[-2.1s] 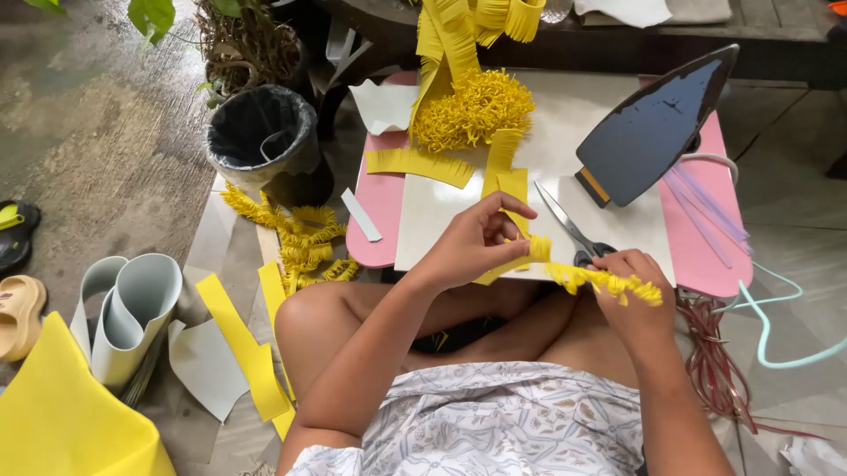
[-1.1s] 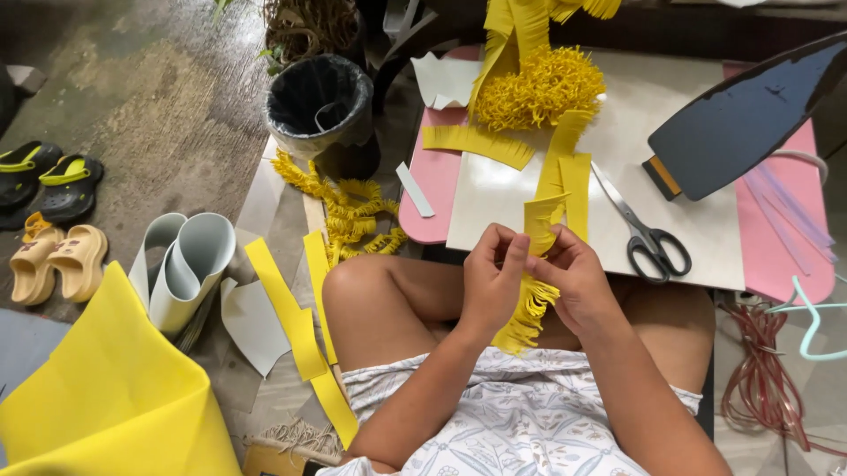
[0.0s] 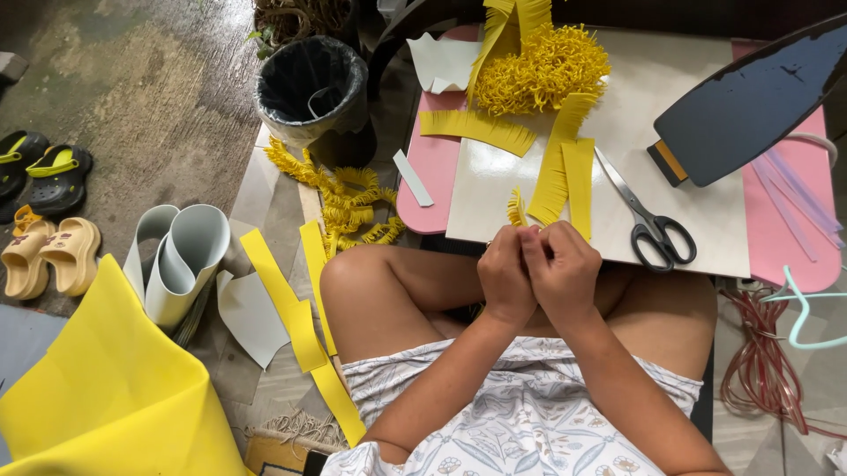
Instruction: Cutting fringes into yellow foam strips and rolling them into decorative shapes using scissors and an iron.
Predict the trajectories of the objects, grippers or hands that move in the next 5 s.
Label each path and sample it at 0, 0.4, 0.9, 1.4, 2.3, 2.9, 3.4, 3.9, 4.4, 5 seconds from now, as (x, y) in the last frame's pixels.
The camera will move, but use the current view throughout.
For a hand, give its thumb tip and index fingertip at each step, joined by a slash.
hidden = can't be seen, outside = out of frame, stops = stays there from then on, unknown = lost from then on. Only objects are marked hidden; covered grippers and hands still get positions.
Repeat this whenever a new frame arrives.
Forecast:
curled yellow fringed foam strip: (517, 214) (543, 258) (553, 273) (549, 266) (542, 253) (555, 265) (556, 276) (562, 271) (565, 288) (565, 280)
left hand: (536, 232)/(525, 253) (518, 237)/(521, 257) (537, 229)/(535, 249) (548, 234)/(541, 254) (514, 219)/(516, 244) (537, 229)/(548, 243) (561, 243)/(558, 244) (557, 235)/(553, 218) (569, 249)/(561, 237) (559, 240)/(557, 228)
right hand: (524, 223)/(537, 259) (638, 187)/(582, 197) (551, 195)/(547, 227) (528, 220)/(559, 253) (603, 194)/(553, 212) (564, 202)/(569, 239) (575, 210)/(573, 246) (585, 209)/(585, 248) (580, 220)/(583, 257) (559, 234)/(559, 217)

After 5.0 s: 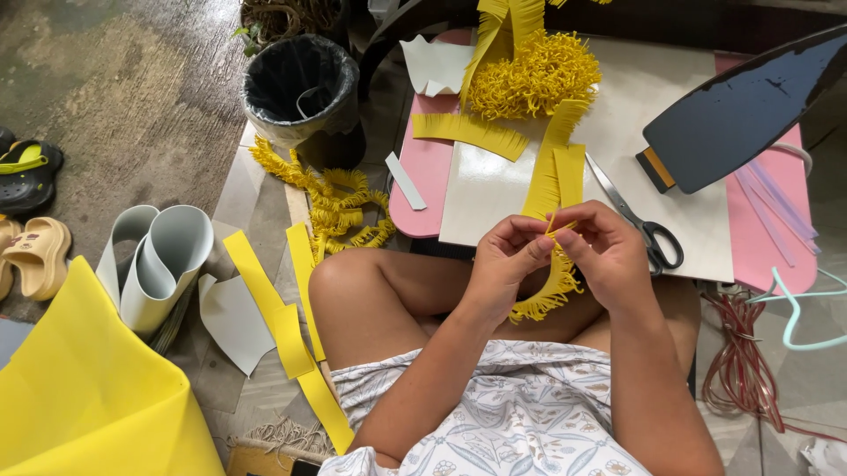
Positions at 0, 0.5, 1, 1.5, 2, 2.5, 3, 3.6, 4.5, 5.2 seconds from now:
curled yellow fringed foam strip: (557, 280) (555, 267) (550, 269) (553, 278) (527, 229) (549, 239) (540, 254) (535, 254) (540, 249) (557, 258)
left hand: (552, 240)/(549, 228) (554, 240)/(546, 228) (552, 237)/(542, 233) (560, 244)/(552, 241) (485, 208)/(478, 212) (538, 233)/(531, 230) (539, 232)/(535, 230) (549, 241)/(557, 242) (514, 206)/(523, 201) (552, 221)/(559, 222)
right hand: (552, 234)/(552, 217) (575, 212)/(570, 211) (541, 242)/(553, 241) (542, 249)/(547, 254) (514, 260)/(535, 213) (533, 257)/(550, 220) (531, 251)/(542, 238) (558, 238)/(544, 237) (551, 251)/(555, 253) (569, 241)/(578, 245)

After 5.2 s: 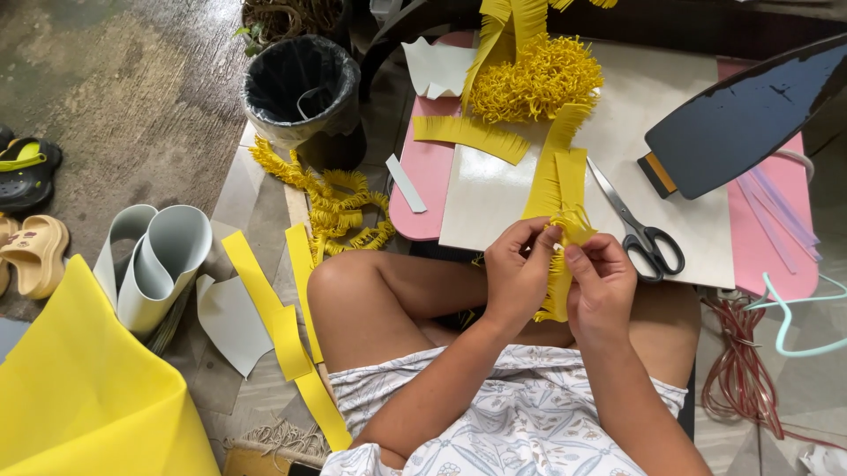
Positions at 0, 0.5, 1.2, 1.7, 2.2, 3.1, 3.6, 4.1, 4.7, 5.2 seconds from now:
left hand: (554, 225)/(562, 226) (516, 204)/(559, 205) (562, 237)/(562, 221) (542, 237)/(541, 226) (566, 236)/(570, 230) (551, 225)/(555, 218) (562, 245)/(559, 240) (543, 232)/(548, 216) (565, 250)/(564, 236) (551, 226)/(553, 232)
right hand: (572, 245)/(580, 249) (590, 245)/(589, 247) (580, 243)/(580, 243) (584, 250)/(586, 255) (579, 254)/(582, 258) (564, 258)/(573, 264) (599, 235)/(599, 239) (571, 247)/(574, 251) (580, 248)/(582, 251) (574, 256)/(571, 259)

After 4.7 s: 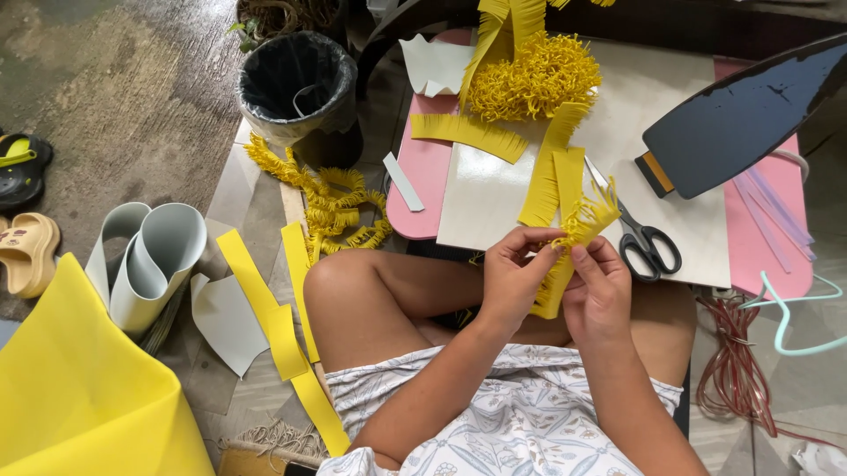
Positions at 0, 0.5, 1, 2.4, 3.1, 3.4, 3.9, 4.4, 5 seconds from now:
curled yellow fringed foam strip: (566, 251) (559, 255) (575, 251) (573, 251) (590, 224) (579, 224) (588, 223) (596, 226) (618, 222)
left hand: (563, 248)/(563, 234) (549, 224)/(551, 230) (572, 244)/(562, 246) (569, 248)/(559, 246) (580, 253)/(566, 234) (558, 238)/(556, 235) (556, 236)/(562, 226) (555, 235)/(552, 217) (527, 228)/(547, 238)
right hand: (578, 246)/(580, 250) (572, 254)/(568, 257) (577, 265)/(583, 252) (583, 269)/(585, 257) (599, 238)/(604, 239) (576, 247)/(576, 251) (597, 241)/(598, 244) (578, 253)/(583, 249) (601, 256)/(604, 249)

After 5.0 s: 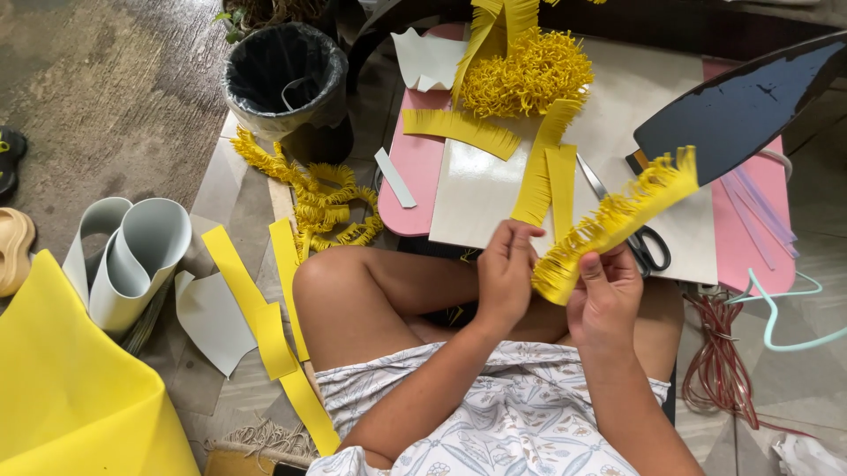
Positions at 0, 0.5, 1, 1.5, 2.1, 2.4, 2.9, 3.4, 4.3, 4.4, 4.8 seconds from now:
curled yellow fringed foam strip: (611, 222) (562, 210) (567, 235) (565, 237) (500, 241) (484, 251) (319, 217) (323, 209) (330, 196) stops
flat yellow fringed foam strip: (540, 161) (540, 161) (540, 161) (540, 161) (540, 161) (540, 161) (540, 161) (540, 161) (509, 130) (478, 121) (494, 113)
black-handled scissors: (621, 225) (621, 225) (621, 225) (621, 225) (621, 225) (621, 225) (621, 225) (621, 225) (621, 225) (621, 225) (646, 211)
left hand: (522, 228)/(542, 237) (557, 245)/(542, 242) (534, 237)/(535, 238) (548, 281)/(546, 260) (484, 253)/(485, 226) (480, 260)/(474, 237) (300, 221)/(309, 216) (354, 171)/(346, 156) (497, 136)/(487, 143) (477, 133)/(476, 138) (511, 138)/(495, 134)
right hand: (594, 257)/(597, 250) (559, 257)/(559, 255) (557, 265)/(557, 261) (577, 259)/(574, 255) (517, 291)/(515, 288) (510, 299)/(505, 291) (497, 303)/(487, 305) (490, 309)/(481, 308) (543, 292)/(540, 285) (609, 271)/(609, 267) (645, 245)/(662, 229)

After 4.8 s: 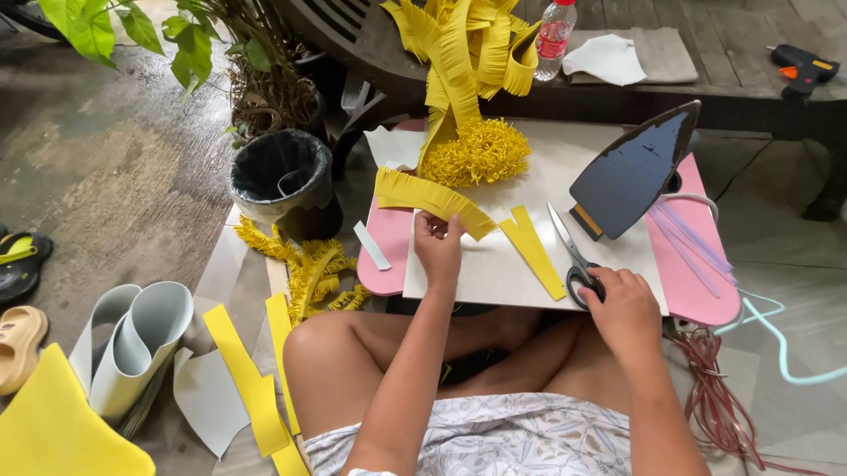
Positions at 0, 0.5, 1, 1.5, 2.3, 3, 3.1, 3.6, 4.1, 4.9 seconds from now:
flat yellow fringed foam strip: (438, 198) (444, 199) (480, 205) (448, 171) (462, 197) (526, 198) (527, 197) (535, 197) stops
black-handled scissors: (577, 260) (583, 263) (571, 286) (473, 174) (539, 244) (633, 294) (634, 286) (626, 264) (624, 262) (611, 262)
left hand: (455, 215)/(442, 214) (444, 210)/(456, 214) (479, 215)/(476, 214) (477, 214)/(473, 206) (464, 213)/(468, 217) (532, 223)/(516, 212) (537, 219)/(519, 210) (542, 220)/(528, 211) (510, 201)/(494, 188) (510, 202)/(504, 191)
right hand: (582, 288)/(592, 273) (588, 295)/(597, 271) (552, 330)/(560, 285) (474, 210)/(476, 180) (514, 266)/(522, 234) (634, 317)/(647, 296) (635, 307)/(649, 289) (629, 282)/(645, 272) (630, 275)/(642, 272) (612, 270)/(624, 274)

